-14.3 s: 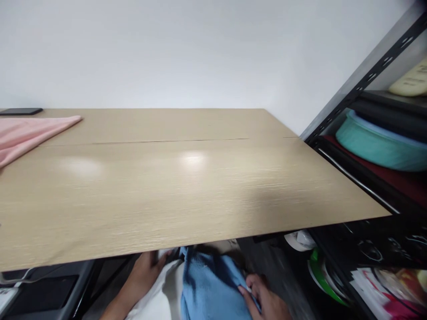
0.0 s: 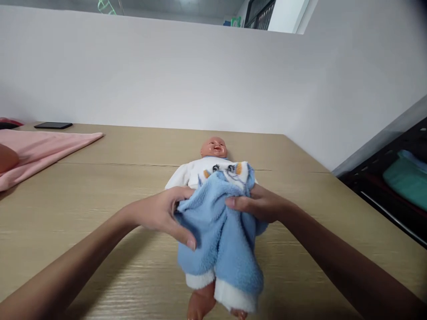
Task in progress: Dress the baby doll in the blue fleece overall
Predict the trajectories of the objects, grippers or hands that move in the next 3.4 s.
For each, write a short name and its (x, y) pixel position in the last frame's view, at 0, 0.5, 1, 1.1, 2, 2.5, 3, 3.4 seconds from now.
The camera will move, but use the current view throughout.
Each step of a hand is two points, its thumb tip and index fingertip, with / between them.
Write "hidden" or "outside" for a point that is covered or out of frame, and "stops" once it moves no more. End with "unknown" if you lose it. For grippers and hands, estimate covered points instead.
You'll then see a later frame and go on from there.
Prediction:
blue fleece overall: (219, 229) (221, 226) (219, 222) (220, 221) outside outside (209, 302) (209, 270)
left hand: (199, 250)/(202, 223) (194, 250)/(204, 226) (197, 222)/(207, 225) (194, 239)/(213, 220) (197, 287)/(200, 270) (185, 297)/(187, 279) (185, 279)/(190, 254) (191, 257)/(190, 237)
right hand: (220, 208)/(206, 203) (223, 216)/(206, 212) (235, 231)/(208, 223) (233, 243)/(208, 227) (222, 284)/(222, 271) (214, 307)/(207, 259) (218, 283)/(205, 237) (214, 259)/(207, 223)

